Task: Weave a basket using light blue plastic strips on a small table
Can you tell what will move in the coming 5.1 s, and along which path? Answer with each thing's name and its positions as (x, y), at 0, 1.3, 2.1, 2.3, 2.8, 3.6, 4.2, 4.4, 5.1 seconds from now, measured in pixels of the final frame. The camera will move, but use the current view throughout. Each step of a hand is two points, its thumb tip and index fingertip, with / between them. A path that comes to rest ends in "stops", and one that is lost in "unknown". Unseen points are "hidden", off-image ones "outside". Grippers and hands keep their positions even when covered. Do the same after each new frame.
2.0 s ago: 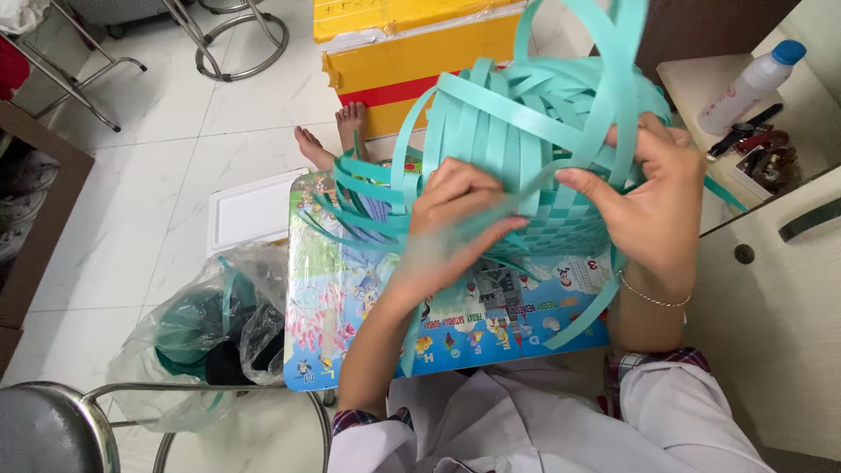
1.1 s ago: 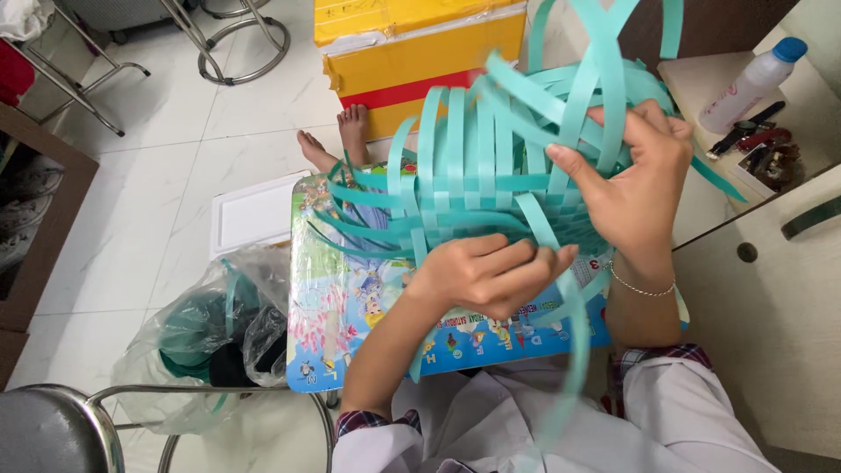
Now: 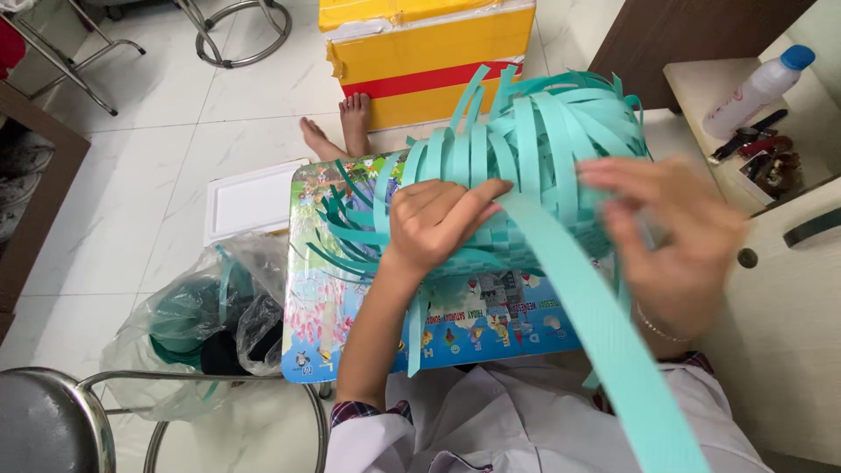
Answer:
light blue woven plastic strip basket: (519, 177) (548, 166) (566, 158) (574, 159) (569, 164) (580, 155) (579, 156) (574, 156) (589, 160)
left hand: (499, 205)/(500, 182) (527, 192)/(511, 177) (527, 177)/(521, 173) (527, 192)/(523, 182) (498, 201)/(461, 190) (524, 202)/(541, 199) (518, 188)/(518, 179) (515, 184)/(515, 170) (490, 166)/(475, 162)
right hand: (608, 190)/(588, 181) (559, 175)/(590, 188) (553, 158)/(583, 165) (535, 192)/(586, 176) (538, 185)/(587, 179) (572, 143)/(596, 144) (573, 160)/(644, 111) (581, 160)/(625, 116) (557, 171)/(549, 178)

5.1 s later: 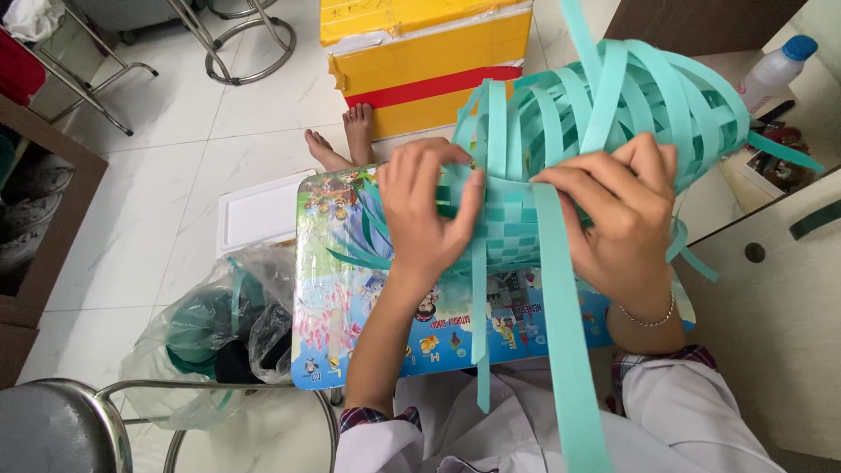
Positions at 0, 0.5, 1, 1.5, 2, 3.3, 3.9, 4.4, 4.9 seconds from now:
light blue woven plastic strip basket: (572, 160) (569, 158) (578, 158) (582, 153) (568, 165) (460, 232) (458, 207) (462, 184) (591, 209)
left hand: (477, 170)/(463, 167) (450, 163)/(377, 108) (499, 177)/(500, 159) (516, 220)/(519, 212) (482, 180)/(494, 182) (380, 369)/(338, 353) (362, 258)/(337, 241) (381, 205)/(365, 179) (544, 185)/(548, 136)
right hand: (541, 172)/(535, 179) (547, 173)/(554, 175) (556, 175)/(551, 177) (556, 154)/(576, 168) (551, 183)/(547, 133) (499, 296)/(562, 237) (564, 234)/(554, 226) (549, 174)/(540, 172) (728, 321)/(730, 303)

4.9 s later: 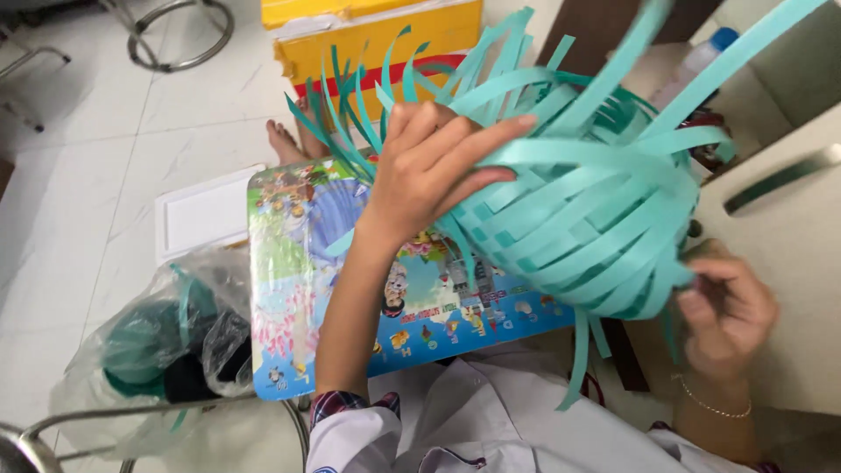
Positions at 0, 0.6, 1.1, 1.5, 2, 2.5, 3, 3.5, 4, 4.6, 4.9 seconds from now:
light blue woven plastic strip basket: (559, 191) (487, 188) (454, 208) (443, 208) (449, 209) (451, 213) (451, 215) (464, 194) (473, 179) (463, 179) (467, 171)
left hand: (515, 168)/(518, 117) (372, 187)/(355, 151) (337, 249)/(311, 210) (317, 270)/(281, 237) (298, 286)/(300, 260) (301, 281)/(303, 249) (304, 267)/(306, 239) (327, 211)/(323, 193) (333, 164)/(330, 146) (455, 205)/(432, 179) (441, 166)/(428, 170)
right hand: (683, 290)/(684, 272) (552, 204)/(537, 205) (492, 216)/(464, 212) (482, 231)/(455, 215) (503, 211)/(498, 221) (544, 219)/(546, 235) (453, 258)/(450, 267) (487, 270)/(461, 201) (485, 213)/(472, 179) (464, 180)/(495, 162) (477, 121)/(473, 134)

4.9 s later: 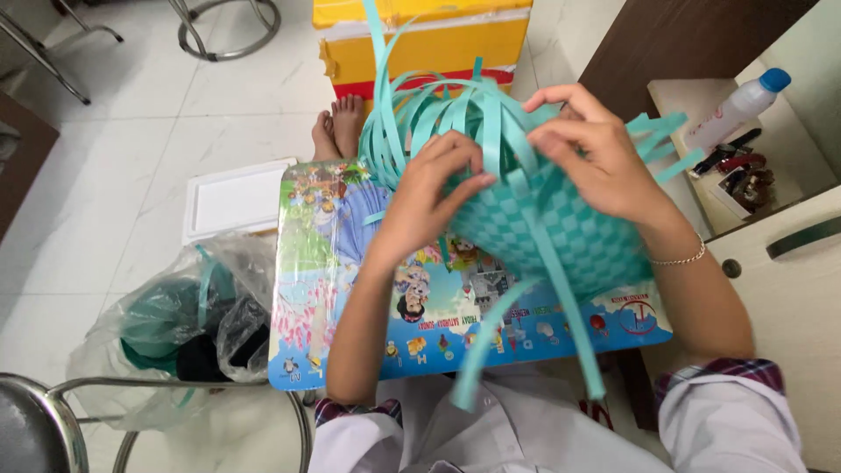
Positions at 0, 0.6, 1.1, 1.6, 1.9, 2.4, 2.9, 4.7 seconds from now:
light blue woven plastic strip basket: (519, 184) (505, 199) (500, 201) (501, 201) (499, 203) (498, 209) (500, 208) (473, 271)
left hand: (495, 176)/(482, 178) (515, 192)/(508, 183) (506, 211)/(502, 177) (512, 219)/(520, 169) (519, 220)/(490, 160) (515, 215)/(486, 161) (540, 232)/(522, 163) unknown
right hand: (536, 136)/(527, 148) (513, 180)/(519, 185) (562, 157)/(549, 153) (537, 194)/(529, 195) (550, 192)/(536, 183) (549, 209)/(551, 212) (515, 196)/(513, 174) (615, 257)/(603, 252)

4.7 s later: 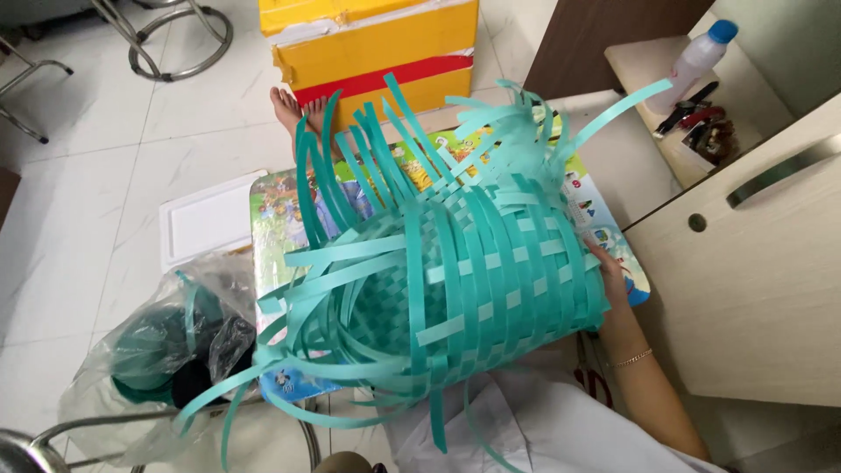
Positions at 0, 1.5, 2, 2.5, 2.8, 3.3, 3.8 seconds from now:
light blue woven plastic strip basket: (453, 269) (445, 264) (458, 239) (456, 221) (451, 216) (453, 235) (455, 234)
right hand: (591, 238)/(579, 234) (624, 332)/(624, 296) (522, 289)/(526, 242) (520, 250)/(518, 202) (530, 253)/(530, 204) (526, 287)/(526, 237) (588, 278)/(629, 215)

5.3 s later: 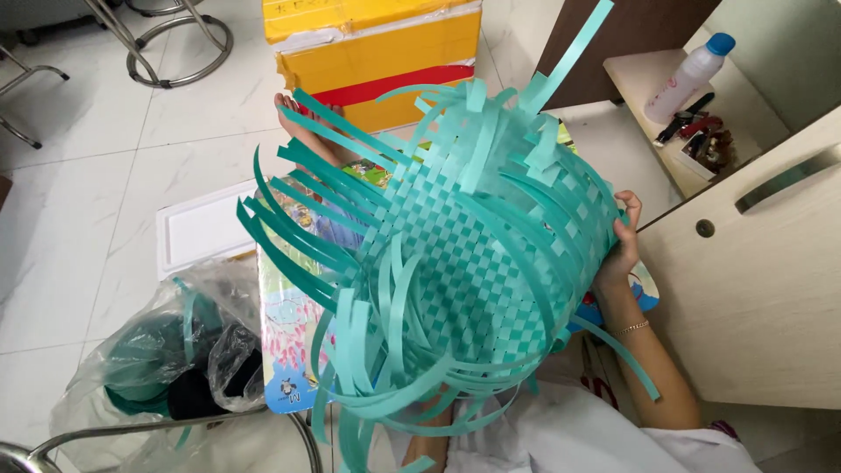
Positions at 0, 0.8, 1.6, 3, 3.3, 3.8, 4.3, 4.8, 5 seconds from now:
light blue woven plastic strip basket: (467, 256) (483, 264) (481, 269) (478, 269) (470, 239) (469, 198) (473, 159) (483, 171) (480, 178)
left hand: (422, 354)/(442, 355) (418, 369)/(437, 366) (418, 377)/(436, 372) (487, 435)/(484, 402) (440, 395)/(421, 366) (458, 309)/(445, 286) (482, 157)/(473, 153) (521, 204)/(519, 186) (534, 217)/(519, 210)
right hand: (625, 217)/(625, 198) (638, 234)/(635, 207) (648, 246)/(642, 223) (628, 240)/(629, 223) (620, 218)/(628, 217) (614, 186)/(629, 198) (522, 130)/(509, 106) (526, 180)/(521, 166) (527, 204)/(530, 191)

